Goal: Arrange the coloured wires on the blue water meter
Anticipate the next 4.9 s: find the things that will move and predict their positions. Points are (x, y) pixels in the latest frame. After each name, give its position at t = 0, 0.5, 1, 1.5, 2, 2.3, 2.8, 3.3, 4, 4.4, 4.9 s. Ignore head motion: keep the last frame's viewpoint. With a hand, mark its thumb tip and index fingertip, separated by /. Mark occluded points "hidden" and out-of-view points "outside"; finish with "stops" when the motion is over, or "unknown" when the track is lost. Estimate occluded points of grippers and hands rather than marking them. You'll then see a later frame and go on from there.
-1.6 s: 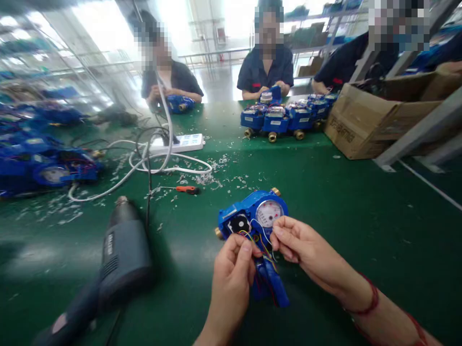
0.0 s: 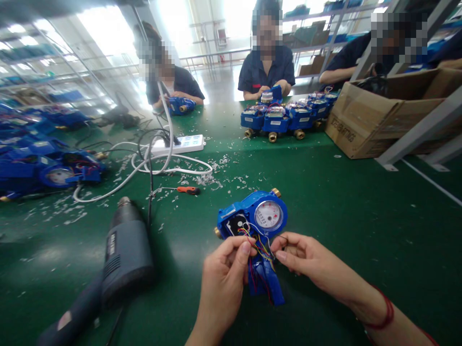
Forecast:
left hand: (247, 244)/(251, 245) (249, 253)/(251, 237) (261, 253)/(270, 248) (256, 255)/(266, 250) (255, 250)/(262, 239) (255, 250)/(261, 248) (258, 254)/(265, 255) (256, 252)/(261, 253) (239, 266)/(242, 255) (257, 261)/(261, 248) (260, 256)/(261, 258)
right hand: (277, 252)/(273, 252) (272, 257)/(271, 255) (272, 261)/(271, 261) (271, 262)/(270, 263) (270, 258)/(273, 262) (271, 260)/(272, 260) (270, 256)/(270, 259) (268, 255)/(268, 260) (267, 256)/(271, 256) (269, 255)/(269, 258) (269, 259)/(270, 260)

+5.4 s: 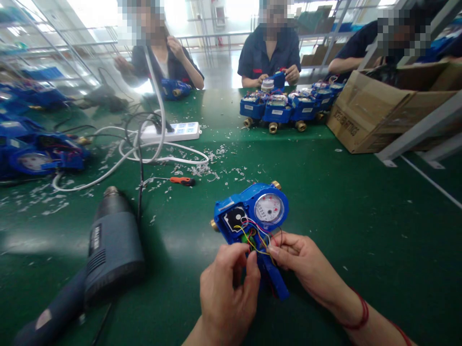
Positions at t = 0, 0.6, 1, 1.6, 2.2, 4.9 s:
blue cover with green display board: (274, 277) (274, 277) (274, 277) (274, 277) (274, 277) (290, 298)
left hand: (251, 258)/(246, 246) (263, 256)/(269, 255) (262, 258)/(269, 256) (261, 257)/(268, 256) (250, 247)/(256, 243) (246, 288)/(249, 276)
right hand: (271, 250)/(271, 255) (270, 252)/(273, 261) (271, 253)/(273, 262) (272, 256)/(273, 263) (273, 255)/(273, 261) (289, 281)/(286, 258)

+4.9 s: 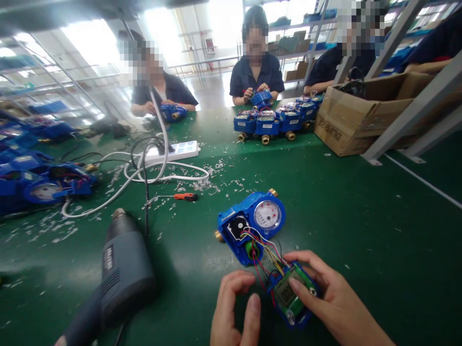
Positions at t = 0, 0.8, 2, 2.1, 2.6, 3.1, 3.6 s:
left hand: (253, 292)/(255, 280) (264, 252)/(259, 260) (255, 258)/(243, 246) (257, 259)/(250, 252) (269, 251)/(263, 250) (264, 250)/(261, 257) (272, 253)/(266, 258)
right hand: (292, 281)/(288, 261) (280, 306)/(275, 272) (275, 253)/(273, 260) (276, 253)/(274, 260) (275, 259)/(267, 267) stops

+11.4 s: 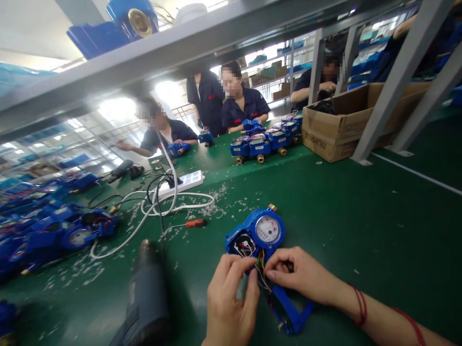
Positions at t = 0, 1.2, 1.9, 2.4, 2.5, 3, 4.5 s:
left hand: (251, 274)/(255, 264) (253, 286)/(260, 283) (250, 283)/(255, 274) (256, 282)/(262, 286) (254, 282)/(260, 285) (255, 277)/(259, 280) (259, 281)/(260, 286)
right hand: (268, 276)/(266, 275) (267, 284)/(262, 286) (268, 283)/(265, 286) (268, 283)/(267, 287) (268, 283)/(267, 287) (268, 282)/(269, 287) (269, 279)/(266, 279)

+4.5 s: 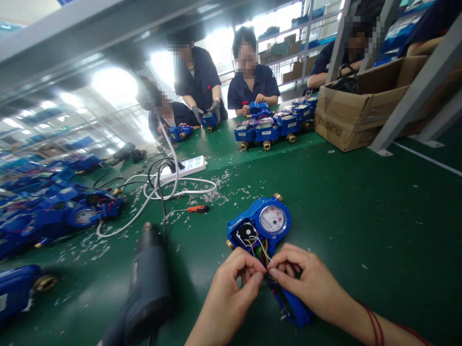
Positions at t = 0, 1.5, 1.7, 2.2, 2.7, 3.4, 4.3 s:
left hand: (262, 273)/(263, 277) (257, 263)/(260, 269) (256, 261)/(259, 265) (251, 260)/(255, 262) (245, 267)/(251, 263) (256, 277)/(258, 270) (271, 278)/(272, 283)
right hand: (272, 271)/(269, 270) (269, 265)/(271, 272) (269, 261)/(269, 269) (269, 272)/(268, 276) (271, 266)/(270, 270) (271, 274)/(274, 277) (274, 278)/(271, 277)

